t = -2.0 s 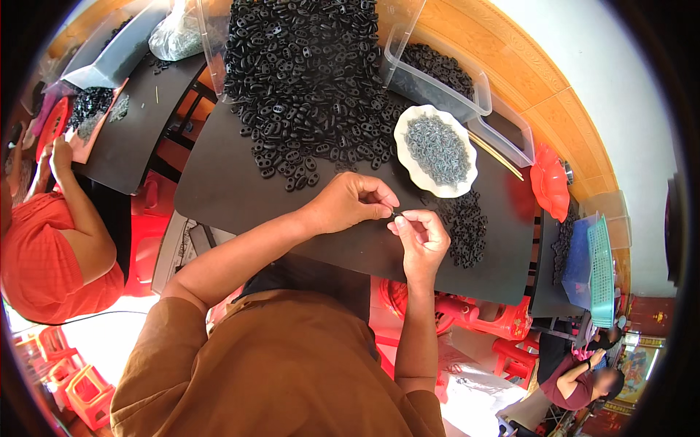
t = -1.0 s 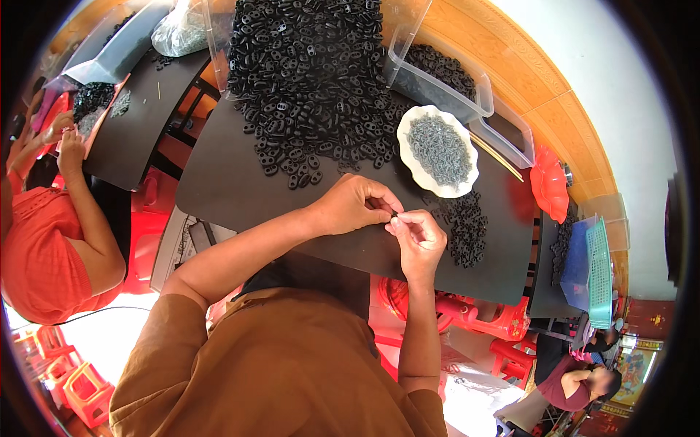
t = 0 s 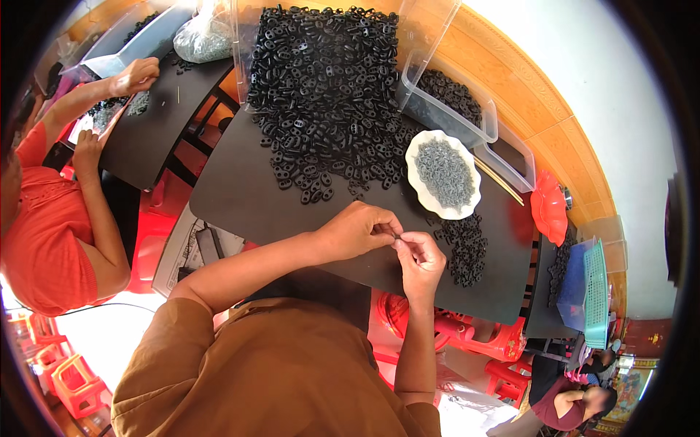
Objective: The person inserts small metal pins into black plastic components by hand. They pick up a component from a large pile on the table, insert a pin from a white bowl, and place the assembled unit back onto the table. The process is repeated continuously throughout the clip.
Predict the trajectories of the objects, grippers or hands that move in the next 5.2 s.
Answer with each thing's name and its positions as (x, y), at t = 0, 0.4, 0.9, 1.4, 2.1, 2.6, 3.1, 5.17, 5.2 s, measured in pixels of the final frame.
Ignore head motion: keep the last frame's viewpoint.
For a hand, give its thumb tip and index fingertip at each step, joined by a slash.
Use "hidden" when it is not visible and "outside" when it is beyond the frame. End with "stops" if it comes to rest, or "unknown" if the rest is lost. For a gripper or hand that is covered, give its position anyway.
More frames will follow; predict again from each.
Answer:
black oval plastic housing: hidden hidden hidden hidden (392, 209) (393, 212) hidden (383, 239) (382, 239)
left hand: (390, 240)/(396, 232) (384, 245)/(396, 232) (358, 175)/(370, 168) (371, 173)/(373, 169) (389, 209)/(398, 206) (391, 212)/(395, 208) (366, 229)/(370, 225) (376, 236)/(384, 232) (376, 237)/(384, 233)
right hand: (397, 242)/(402, 238) (390, 247)/(394, 244) (391, 246)/(394, 244) (393, 244)/(395, 244) (399, 243)/(403, 241) (400, 243)/(405, 241) (397, 243)/(402, 240) (381, 243)/(390, 236) (381, 243)/(390, 236)

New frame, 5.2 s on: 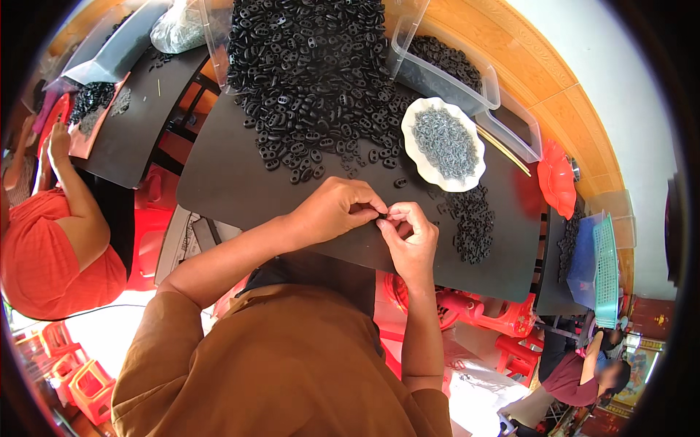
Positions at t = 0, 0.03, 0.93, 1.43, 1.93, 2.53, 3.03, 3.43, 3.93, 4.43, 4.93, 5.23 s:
left hand: (375, 214)/(383, 209) (374, 214)/(382, 209) (374, 221)/(381, 216) (372, 211)/(379, 199) (372, 208)/(377, 199) (377, 202)/(382, 195) (376, 206)/(381, 202) (372, 212)/(379, 206) (372, 218)/(375, 213) stops

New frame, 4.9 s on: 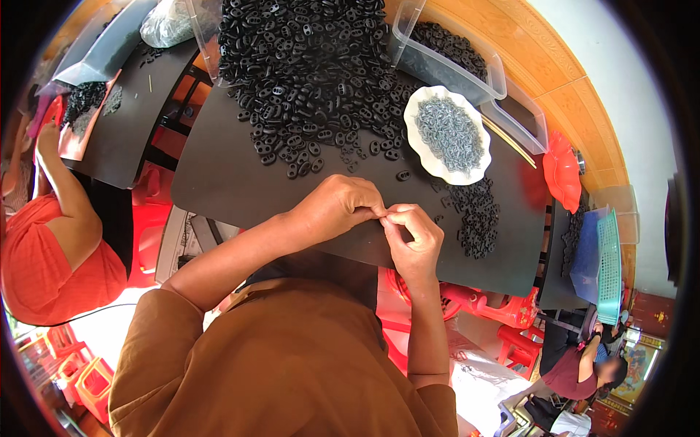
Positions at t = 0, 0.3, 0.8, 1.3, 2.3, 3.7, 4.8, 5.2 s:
left hand: (376, 215)/(380, 212) (375, 216)/(379, 213) (376, 213)/(380, 212) (380, 209)/(387, 205) (377, 207)/(386, 196) (383, 210)/(394, 201) (373, 203)/(380, 196) (371, 203)/(378, 197)
right hand: (387, 218)/(392, 220) (387, 216)/(392, 219) (386, 216)/(393, 219) (389, 214)/(396, 216) (388, 210)/(392, 199) (394, 215)/(403, 212) (383, 210)/(392, 202) (382, 208)/(388, 203)

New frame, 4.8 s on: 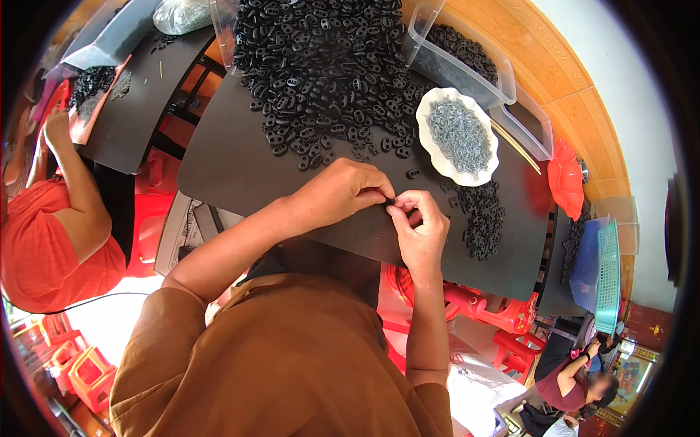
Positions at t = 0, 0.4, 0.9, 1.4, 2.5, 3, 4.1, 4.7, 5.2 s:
left hand: (382, 200)/(390, 193) (380, 199)/(388, 193) (379, 202)/(386, 200) (380, 205)/(386, 204) (374, 199)/(384, 191) (400, 184)/(411, 171) (386, 176)/(391, 171) (445, 162)/(449, 158) (448, 152)/(448, 151)
right hand: (391, 207)/(400, 199) (391, 205)/(397, 200) (391, 207)/(397, 207) (393, 210)/(400, 213) (502, 72)/(503, 65) (466, 193)/(471, 190) (445, 220)/(457, 216) (439, 217)/(446, 212) (452, 216)/(457, 211)

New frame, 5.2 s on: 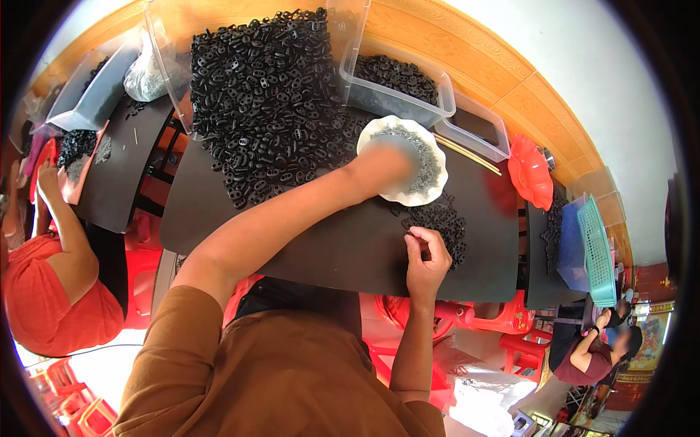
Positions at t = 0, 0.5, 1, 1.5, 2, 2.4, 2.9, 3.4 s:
small black plastic insert: hidden (374, 231) (366, 232) (364, 233) (364, 233) (361, 235) (357, 239) (371, 231)
small metal pin: hidden (377, 215) (361, 230) (361, 234) (361, 232) (364, 230) (368, 228) (372, 226)
left hand: (398, 177)/(398, 177) (373, 217)/(374, 219) (353, 230)/(356, 228) (353, 233)/(357, 230) (352, 231)/(356, 230) (352, 233)/(355, 233) (349, 235)/(351, 235) (342, 210)/(349, 197)
right hand: (409, 236)/(413, 231) (378, 234)/(381, 229) (370, 236)/(371, 229) (368, 236)/(368, 230) (368, 236)/(369, 231) (365, 237)/(365, 232) (364, 237)/(362, 235) (375, 232)/(375, 228)

